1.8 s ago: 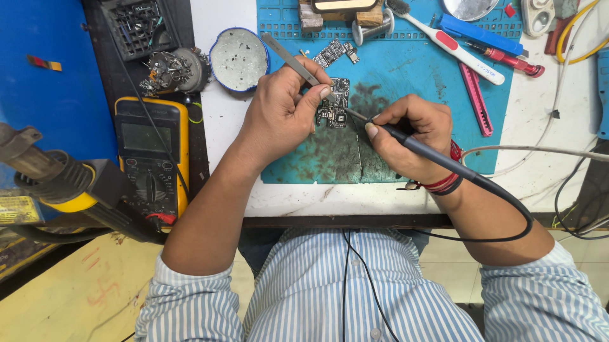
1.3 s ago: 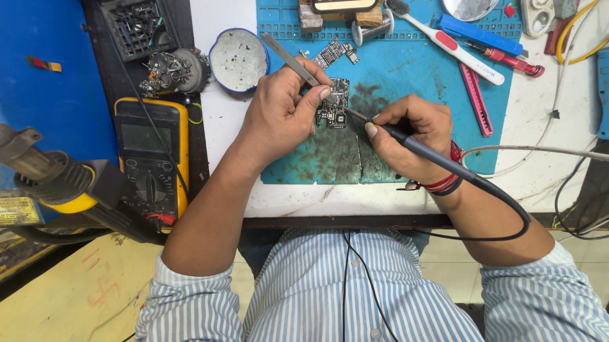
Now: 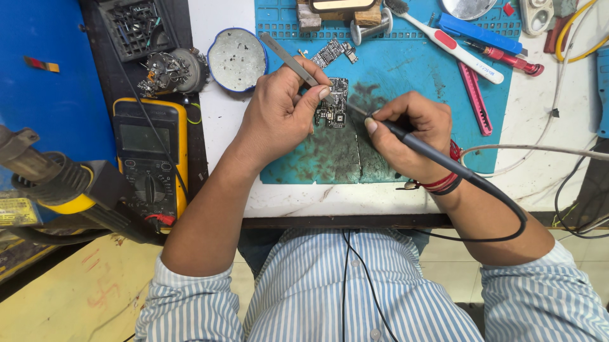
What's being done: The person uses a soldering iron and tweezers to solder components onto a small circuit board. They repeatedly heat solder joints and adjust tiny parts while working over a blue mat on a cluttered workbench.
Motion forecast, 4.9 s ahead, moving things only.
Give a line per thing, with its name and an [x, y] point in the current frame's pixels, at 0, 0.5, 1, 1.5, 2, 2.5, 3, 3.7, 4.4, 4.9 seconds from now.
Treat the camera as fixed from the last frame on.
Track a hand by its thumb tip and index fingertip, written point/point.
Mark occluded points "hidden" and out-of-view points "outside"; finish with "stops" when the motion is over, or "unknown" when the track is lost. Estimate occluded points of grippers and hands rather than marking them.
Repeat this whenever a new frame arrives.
dark grey soldering iron: [411, 141] [423, 131] [455, 109] [429, 121] [420, 125] stops
metal tweezers: [297, 68] [295, 67] [318, 27] [315, 48] stops
left hand: [324, 87]/[325, 84] [322, 86]/[321, 83] [342, 56]/[338, 53] [333, 77]/[336, 70] [335, 79]/[337, 74] [333, 76]/[336, 69] stops
right hand: [373, 121]/[383, 118] [383, 104]/[392, 97] [395, 91]/[401, 89] [383, 113]/[393, 109] [378, 116]/[389, 113] [379, 117]/[389, 113] [378, 117]/[388, 114] [378, 119]/[387, 116] [376, 121]/[385, 118] [380, 118]/[389, 116]

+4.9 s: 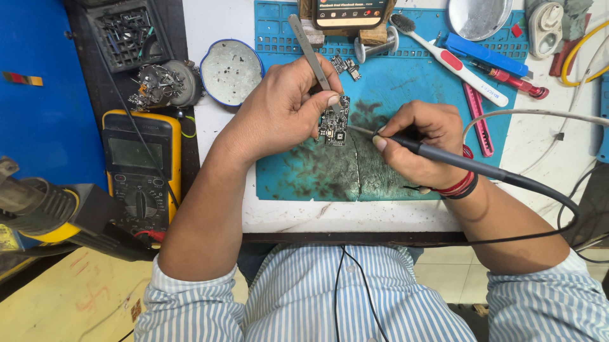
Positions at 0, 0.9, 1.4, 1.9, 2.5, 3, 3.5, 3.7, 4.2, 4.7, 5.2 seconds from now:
right hand: [380, 139]/[390, 138] [379, 142]/[387, 139] [378, 142]/[387, 139] [377, 143]/[385, 140] [381, 140]/[391, 135] [383, 127]/[389, 122] [379, 130]/[389, 129] [377, 131]/[389, 130] [377, 133]/[387, 131] [376, 131]/[386, 130] [379, 130]/[391, 128]

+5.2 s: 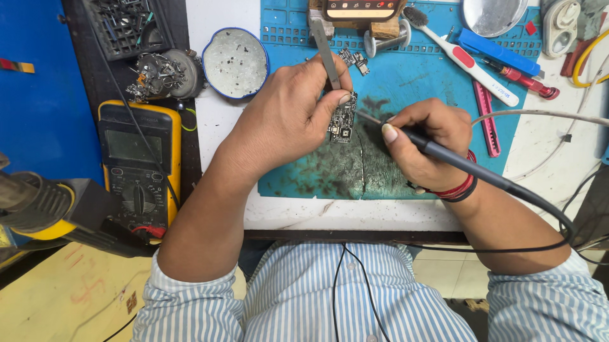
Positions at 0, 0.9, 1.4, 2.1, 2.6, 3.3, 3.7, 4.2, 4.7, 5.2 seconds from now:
dark grey soldering iron: [430, 147] [424, 150] [425, 150] [423, 150] [426, 148] [423, 149] [431, 145] [431, 145] [368, 140] [365, 142]
metal tweezers: [326, 59] [326, 59] [325, 60] [325, 61] [326, 60] [324, 61] [324, 57] [326, 61] [306, 58] [303, 55]
left hand: [343, 93]/[341, 83] [343, 94]/[340, 84] [342, 94]/[340, 84] [342, 96]/[340, 85] [342, 95]/[340, 84] [340, 96]/[339, 85] [342, 94]/[340, 81] [340, 96]/[341, 83] [332, 93]/[330, 82] [328, 82]/[323, 76]
right hand: [386, 127]/[399, 125] [383, 132]/[396, 129] [381, 133]/[394, 130] [380, 133]/[393, 130] [385, 129]/[400, 129] [380, 130]/[396, 131] [388, 127]/[403, 127] [392, 115]/[395, 99] [322, 153]/[369, 93] [332, 142]/[365, 101]

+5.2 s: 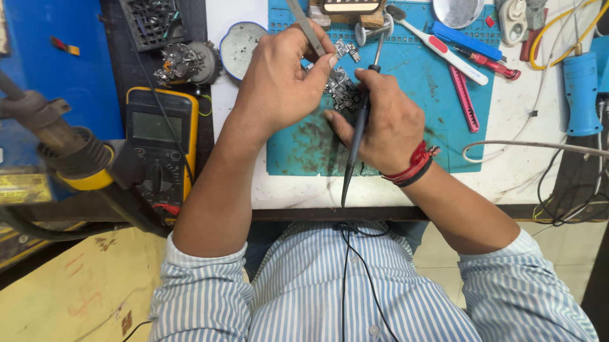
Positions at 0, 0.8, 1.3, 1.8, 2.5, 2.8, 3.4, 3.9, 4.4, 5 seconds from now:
dark grey soldering iron: [364, 110] [416, 122] [409, 125] [410, 126] [405, 126] stops
left hand: [332, 56]/[327, 52] [334, 63]/[330, 56] [333, 64]/[329, 55] [332, 63]/[329, 54] [331, 65]/[327, 56] [331, 64]/[328, 55] [330, 62]/[327, 53] [331, 62]/[328, 53] [337, 68]/[335, 59] [336, 67]/[334, 59]
right hand: [334, 115]/[362, 72] [380, 102]/[387, 98] [371, 109]/[379, 102] [372, 109]/[380, 107] [366, 111]/[377, 108] stops

